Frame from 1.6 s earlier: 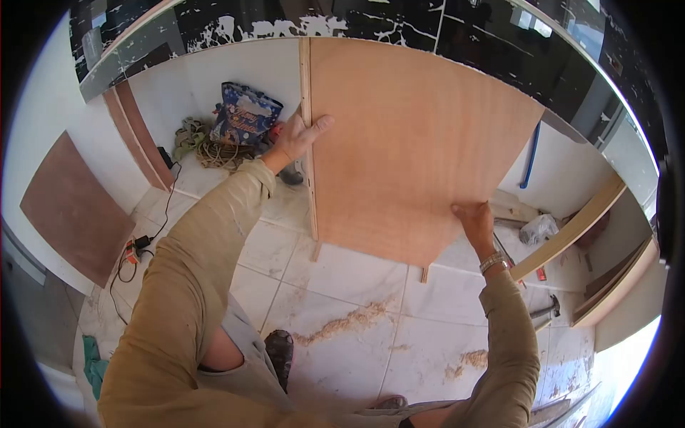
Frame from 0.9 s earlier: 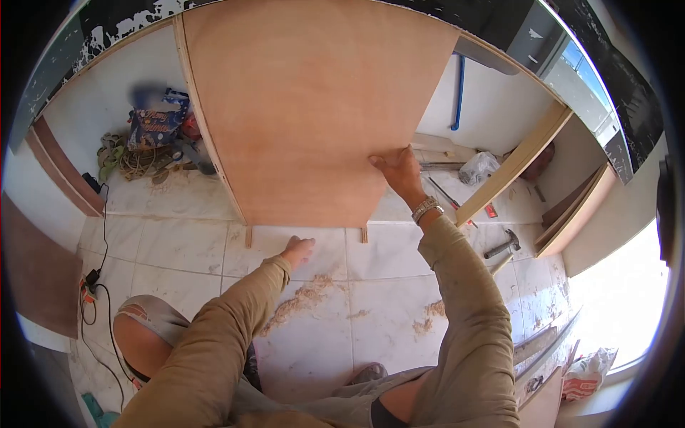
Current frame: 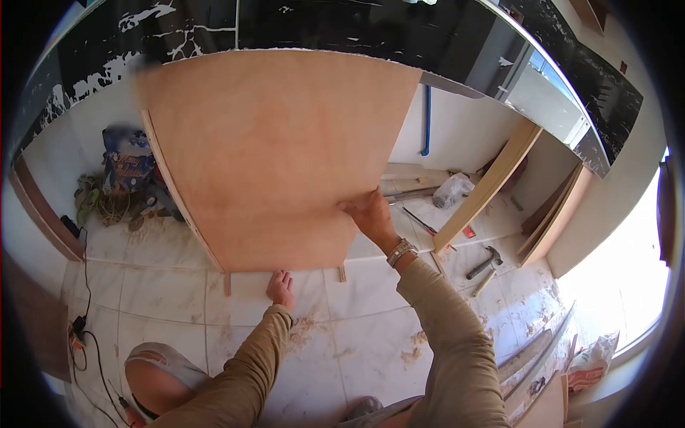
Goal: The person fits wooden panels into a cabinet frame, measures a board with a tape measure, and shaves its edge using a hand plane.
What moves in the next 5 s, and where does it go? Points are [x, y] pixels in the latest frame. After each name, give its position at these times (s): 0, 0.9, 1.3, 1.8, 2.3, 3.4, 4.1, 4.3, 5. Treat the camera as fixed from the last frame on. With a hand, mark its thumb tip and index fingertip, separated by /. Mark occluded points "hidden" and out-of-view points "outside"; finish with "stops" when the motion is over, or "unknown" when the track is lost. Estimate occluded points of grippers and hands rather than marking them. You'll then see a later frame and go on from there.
plywood panel with edge batten: [278, 166] [283, 151] [282, 150] [279, 197] [276, 200] [268, 189] [254, 197] [261, 204] [275, 200]
long thin wooden strip: [438, 263] [438, 263] [438, 263] [438, 263] [438, 263] [438, 263] [414, 261] [353, 287] [338, 280]
right hand: [341, 204]/[364, 183] [347, 206]/[360, 185] [345, 206]/[358, 183] [340, 204]/[353, 190] [337, 202]/[346, 186] [395, 294]/[394, 289] [420, 282]/[420, 273] [364, 313]/[358, 298] [342, 304]/[343, 291]

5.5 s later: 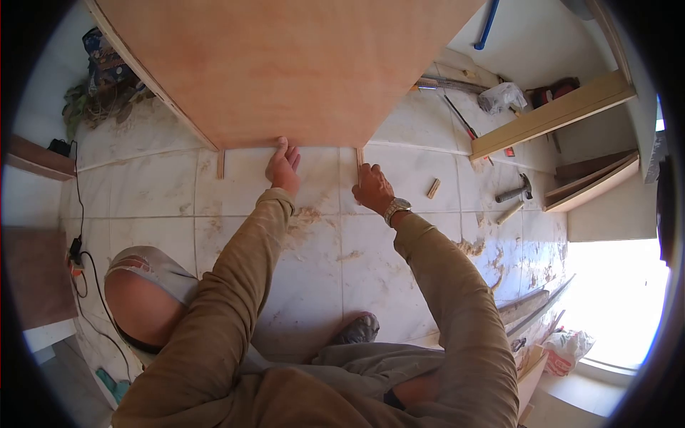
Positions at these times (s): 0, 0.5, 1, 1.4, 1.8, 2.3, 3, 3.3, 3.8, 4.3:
plywood panel with edge batten: [284, 59] [274, 27] [267, 41] outside outside outside [323, 110] [335, 81] [309, 33] [298, 21]
short wooden shim: [433, 188] [433, 188] [433, 188] [433, 188] [433, 188] [433, 188] [433, 188] [433, 188] [468, 166] [470, 163]
long thin wooden strip: [360, 163] [361, 177] stops
left hand: [281, 138]/[287, 142] [279, 140]/[286, 142] [219, 180]/[202, 177] [177, 142]/[166, 140] [91, 20]/[116, 17] outside outside outside outside outside
right hand: [360, 184]/[366, 171] [377, 75]/[404, 59] [375, 72]/[397, 65] [381, 75]/[411, 54] [381, 75]/[388, 73] [379, 71]/[395, 67] [422, 89]/[422, 79] [457, 178]/[456, 178] [468, 177]/[469, 173] [472, 172]/[474, 168]

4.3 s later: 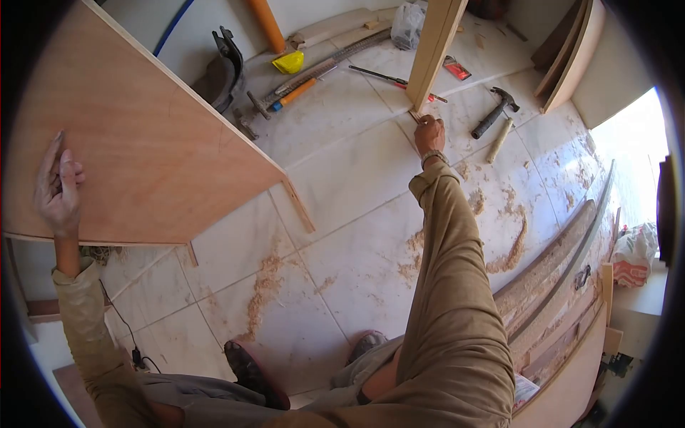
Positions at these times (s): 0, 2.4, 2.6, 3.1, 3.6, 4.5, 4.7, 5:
plywood panel with edge batten: [128, 150] [94, 177] [134, 155] [115, 180] [138, 152] stops
plain plywood panel: [567, 385] [567, 385] [567, 385] [567, 385] [567, 385] [567, 385] [567, 385] [549, 400]
left hand: [66, 157]/[60, 137] [60, 162]/[61, 139] [68, 153]/[68, 129] [96, 162]/[108, 136] [406, 219]/[414, 70] [391, 146]/[390, 146] [418, 161]/[415, 159] [496, 198]/[485, 202]
right hand: [422, 126]/[422, 119] [443, 144]/[446, 144] [440, 145]/[441, 142] [465, 147]/[466, 144] [455, 136]/[455, 131] [525, 189]/[525, 190] [633, 249]/[632, 247] outside

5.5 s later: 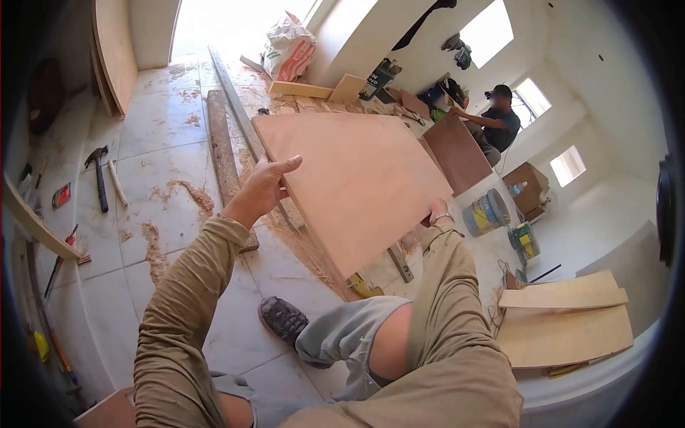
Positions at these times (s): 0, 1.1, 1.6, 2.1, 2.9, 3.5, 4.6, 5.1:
plain plywood panel: [353, 182] hidden [26, 174] hidden hidden [23, 219] stops
long thin wooden strip: [142, 389] [142, 389] [142, 389] [142, 389] [142, 389] [142, 389] [126, 390] [126, 393]
right hand: [429, 196]/[424, 195] outside outside [49, 76]/[40, 92] [54, 70]/[45, 91] [132, 250]/[138, 245] [136, 391]/[128, 386] [135, 392]/[129, 387]

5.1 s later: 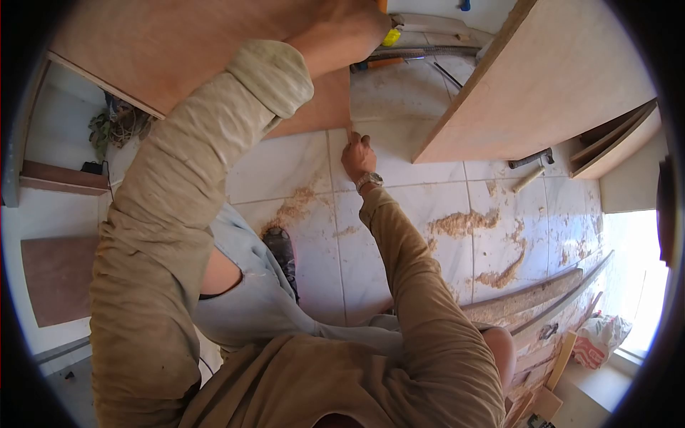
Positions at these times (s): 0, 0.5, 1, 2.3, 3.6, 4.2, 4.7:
plain plywood panel: [546, 86] [546, 86] [553, 70] [468, 52] [466, 16] [463, 28] [439, 56]
long thin wooden strip: [350, 134] [351, 131] [352, 154] stops
left hand: [354, 37]/[359, 39] [356, 38]/[361, 42] [534, 68]/[516, 9] [394, 4]/outside outside outside outside
right hand: [349, 145]/[354, 139] [332, 149]/[349, 143] [632, 112]/[629, 116] [590, 71]/[589, 66] [567, 46]/[572, 47] [567, 39]/[573, 38] [579, 50]/[578, 53]

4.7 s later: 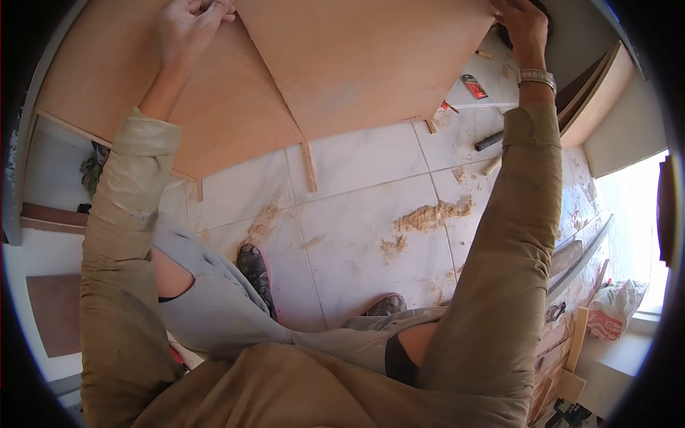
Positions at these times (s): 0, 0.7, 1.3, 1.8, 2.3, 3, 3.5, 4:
plain plywood panel: [359, 53] [364, 2] outside hidden hidden outside [398, 10] [601, 38]
right hand: outside/[495, 2] outside outside unknown

